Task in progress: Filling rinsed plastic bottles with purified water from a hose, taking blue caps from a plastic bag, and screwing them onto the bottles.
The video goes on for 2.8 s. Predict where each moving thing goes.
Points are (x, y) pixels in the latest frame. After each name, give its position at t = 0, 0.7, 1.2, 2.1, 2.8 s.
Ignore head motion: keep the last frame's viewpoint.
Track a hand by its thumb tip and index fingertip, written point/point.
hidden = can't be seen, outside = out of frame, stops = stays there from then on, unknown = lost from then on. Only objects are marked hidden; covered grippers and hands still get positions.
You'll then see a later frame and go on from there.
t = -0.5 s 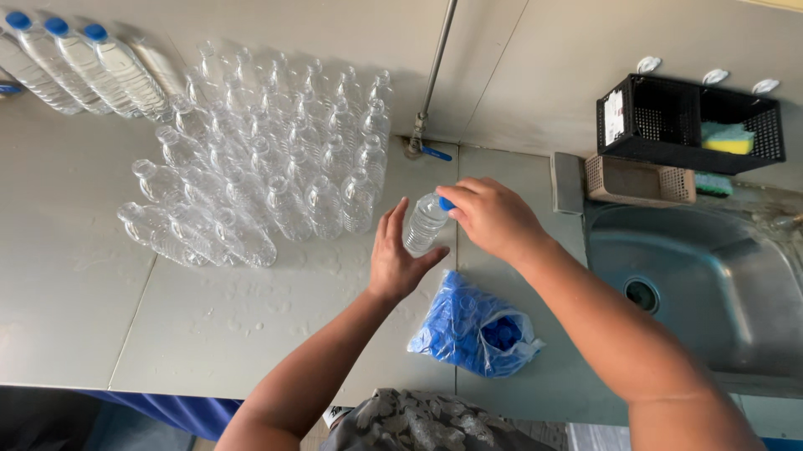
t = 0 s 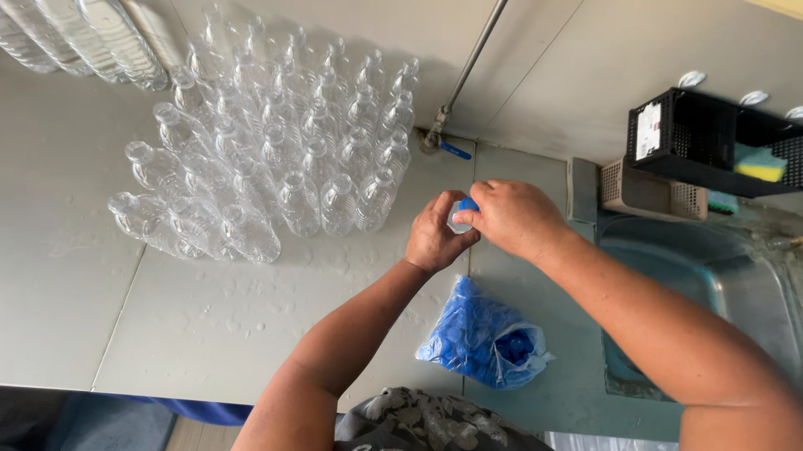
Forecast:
clear plastic water bottle: (458, 222) (463, 224) (456, 241) (444, 274) (107, 330)
blue bottle cap: (468, 205) (472, 200) hidden hidden (91, 227)
left hand: (485, 240)/(466, 206) (494, 249)/(468, 195) (417, 239)/(408, 243) (429, 298)/(403, 279) (121, 324)/(126, 270)
right hand: (461, 226)/(487, 212) (454, 210)/(496, 217) (503, 199)/(521, 233) (485, 232)/(499, 249) (501, 191)/(478, 226)

